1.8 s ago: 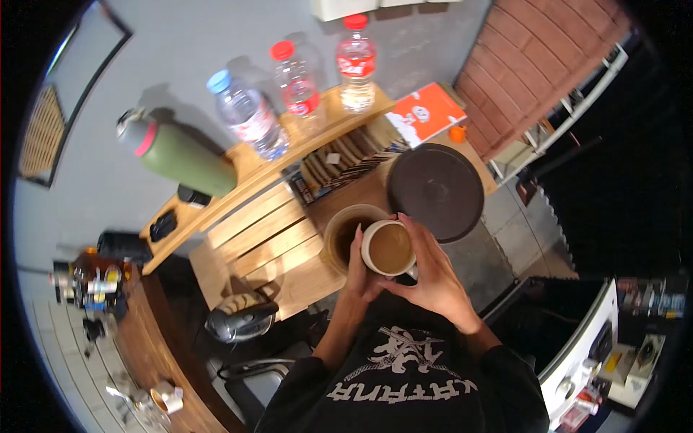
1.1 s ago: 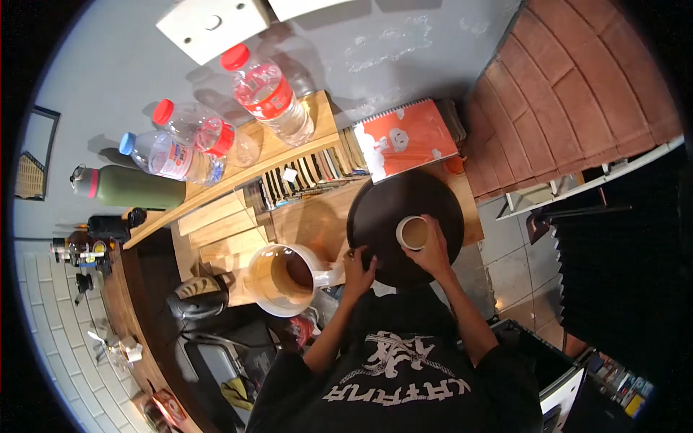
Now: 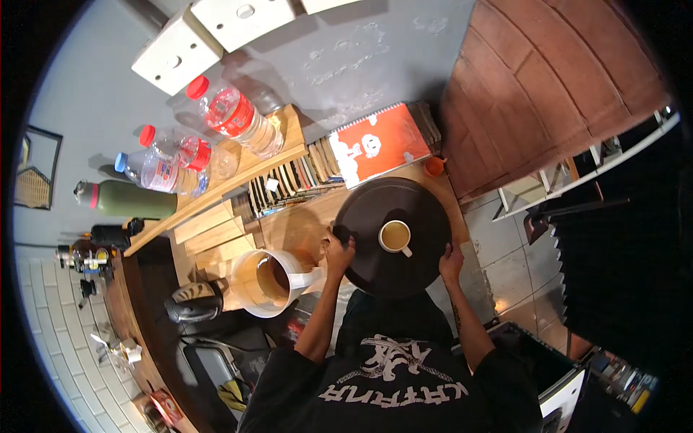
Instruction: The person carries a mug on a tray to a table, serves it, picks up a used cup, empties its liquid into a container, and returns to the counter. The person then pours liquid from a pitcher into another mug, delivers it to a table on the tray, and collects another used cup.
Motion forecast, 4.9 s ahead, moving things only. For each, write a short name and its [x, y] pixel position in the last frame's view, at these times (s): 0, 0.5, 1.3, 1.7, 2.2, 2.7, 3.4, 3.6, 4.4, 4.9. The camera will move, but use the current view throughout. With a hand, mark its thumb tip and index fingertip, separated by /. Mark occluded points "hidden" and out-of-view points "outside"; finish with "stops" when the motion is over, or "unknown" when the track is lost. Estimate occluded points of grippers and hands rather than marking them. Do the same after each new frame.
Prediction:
white mug: [395, 236] [432, 272] [573, 323] [611, 325] [631, 329] [626, 360] [605, 406] [599, 420] outside outside
round dark serving tray: [392, 237] [432, 278] [591, 338] [626, 333] [644, 332] [637, 363] [615, 410] [608, 423] outside outside
left hand: [351, 240]/[328, 227] [383, 254]/[372, 242] [576, 277]/[575, 268] [625, 287]/[623, 282] [646, 301]/[644, 297] [639, 341]/[638, 339] [618, 397]/[616, 397] [610, 412]/[609, 412] outside outside
right hand: [447, 243]/[448, 243] [480, 299]/[477, 303] [572, 364]/[568, 366] [597, 364]/[595, 365] [615, 363]/[607, 365] [608, 386]/[607, 386] [588, 420]/[586, 420] [582, 432]/[581, 432] outside outside

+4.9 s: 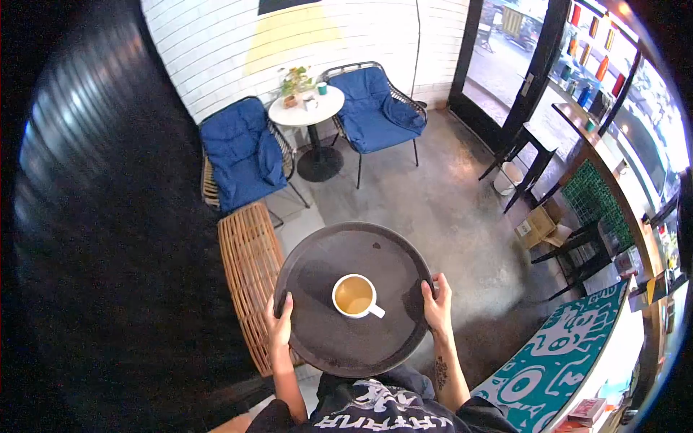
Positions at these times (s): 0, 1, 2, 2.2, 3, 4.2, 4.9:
white mug: [355, 296] [337, 118] [290, 80] [278, 84] [270, 115] [280, 106] [278, 81]
round dark serving tray: [354, 299] [336, 117] [290, 78] [279, 82] [270, 113] [279, 105] [279, 126]
brown mug: [289, 102] [289, 102] hidden hidden [291, 104] [304, 83] [304, 83]
left hand: [290, 293]/[283, 286] [295, 123]/[301, 129] [261, 89]/[266, 97] [252, 94]/[256, 101] [249, 116]/[252, 126] [260, 110]/[263, 117] [265, 129]/[269, 139]
right hand: [425, 279]/[429, 281] [377, 106]/[380, 108] [317, 62]/[314, 67] [306, 64]/[303, 70] [291, 105]/[286, 99] [288, 71]/[286, 67] [281, 84]/[276, 76]

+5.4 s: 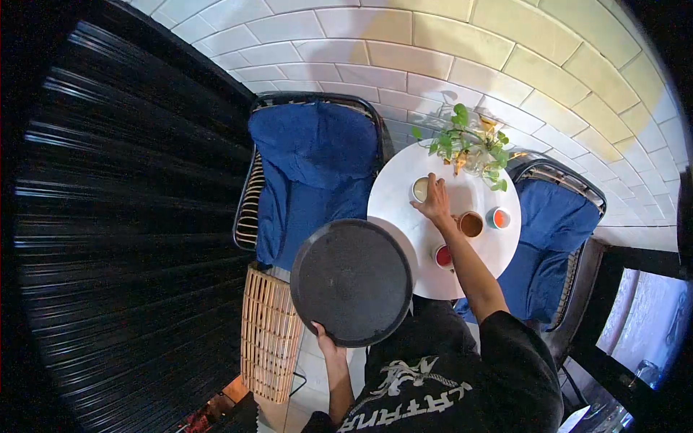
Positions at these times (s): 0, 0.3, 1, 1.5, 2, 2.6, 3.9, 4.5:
round dark serving tray: [352, 283] [358, 281] [356, 267] [371, 259] [478, 331] outside outside [558, 426]
brown mug: [470, 224] [470, 224] [470, 225] [501, 253] [515, 395] outside outside outside
left hand: [313, 322]/[323, 313] [316, 319]/[326, 312] [304, 298]/[315, 292] [307, 270]/[317, 266] [440, 298]/[441, 294] [497, 422]/[491, 413] outside/[552, 427] [574, 415]/[569, 409]
right hand: [414, 204]/[430, 177] [411, 207]/[427, 179] [456, 238]/[467, 212] [483, 257]/[506, 234] [482, 374]/[520, 361] outside outside outside

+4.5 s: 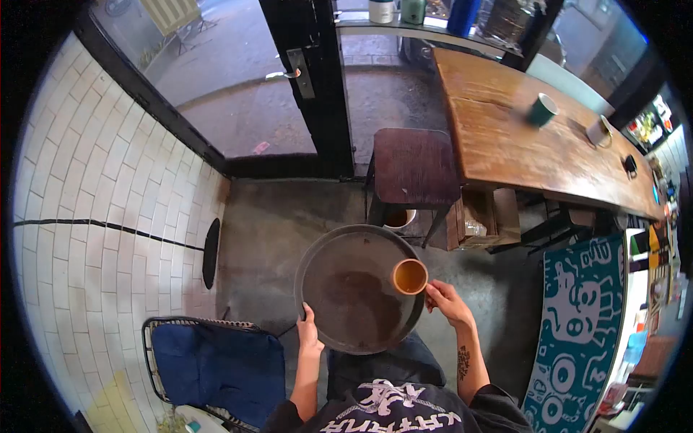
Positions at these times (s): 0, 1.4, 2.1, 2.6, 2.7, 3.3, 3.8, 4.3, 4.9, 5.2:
round dark serving tray: [360, 289] [369, 308] [356, 311] [389, 310] [411, 320] outside outside outside outside hidden
brown mug: [409, 277] hidden hidden [462, 292] [480, 324] outside outside outside outside hidden
left hand: [306, 303]/[311, 300] [329, 322]/[330, 337] [314, 323]/[320, 327] [342, 298]/[345, 304] [364, 298]/[365, 299] [505, 422]/[497, 418] outside outside outside outside
right hand: [427, 285]/[426, 297] [398, 210]/[401, 209] [413, 221]/[410, 223] [467, 310]/[459, 316] [481, 343]/[472, 347] outside outside outside unknown

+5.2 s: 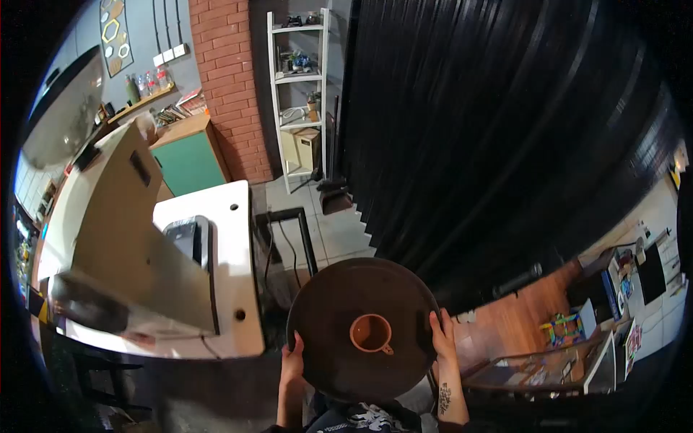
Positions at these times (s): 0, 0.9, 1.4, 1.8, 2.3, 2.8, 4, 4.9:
round dark serving tray: [364, 330] [345, 151] [301, 115] [245, 105] [192, 117] [177, 130] [177, 127] [171, 130]
brown mug: [370, 333] [347, 160] [304, 123] [250, 111] [196, 125] [181, 135] [179, 126] [149, 142]
left hand: [298, 331]/[307, 336] [303, 166]/[313, 174] [268, 134]/[276, 142] [223, 131]/[231, 134] [177, 143]/[183, 149] [161, 146]/[167, 149] [164, 143]/[165, 153] [141, 153]/[142, 156]
right hand: [433, 313]/[440, 308] [379, 142]/[385, 148] [326, 107]/[330, 110] [268, 92]/[268, 95] [209, 107]/[209, 110] [199, 123]/[202, 124] [182, 126]/[183, 127] [154, 138]/[156, 138]

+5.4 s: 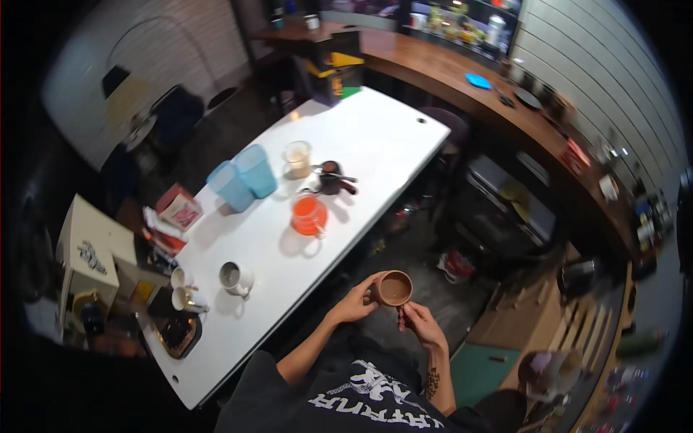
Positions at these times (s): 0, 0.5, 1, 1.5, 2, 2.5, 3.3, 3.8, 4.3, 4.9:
brown mug: [393, 288] [298, 276] [265, 289] [243, 249] [248, 244] [250, 249] [259, 253] [261, 255] [262, 255] [249, 256]
cream mug with tan handle: [180, 278] [180, 278] [180, 278] [180, 278] [179, 275] [186, 272] [196, 265] [205, 246] [208, 230] [208, 230]
left hand: [380, 305]/[385, 273] [315, 286]/[279, 265] [186, 305]/[171, 305] [192, 281]/[164, 276] [187, 278]/[170, 277] [192, 279]/[177, 273] [198, 279]/[187, 254] [209, 259]/[197, 242] [209, 239]/[190, 215] [185, 281]/[171, 260]
right hand: [406, 305]/[400, 315] [318, 277]/[327, 287] [282, 282]/[294, 291] [258, 254]/[266, 268] [262, 252]/[265, 265] [264, 257]/[270, 271] [273, 263]/[277, 277] [275, 266]/[280, 281] [276, 265]/[280, 280] [263, 265]/[267, 278]

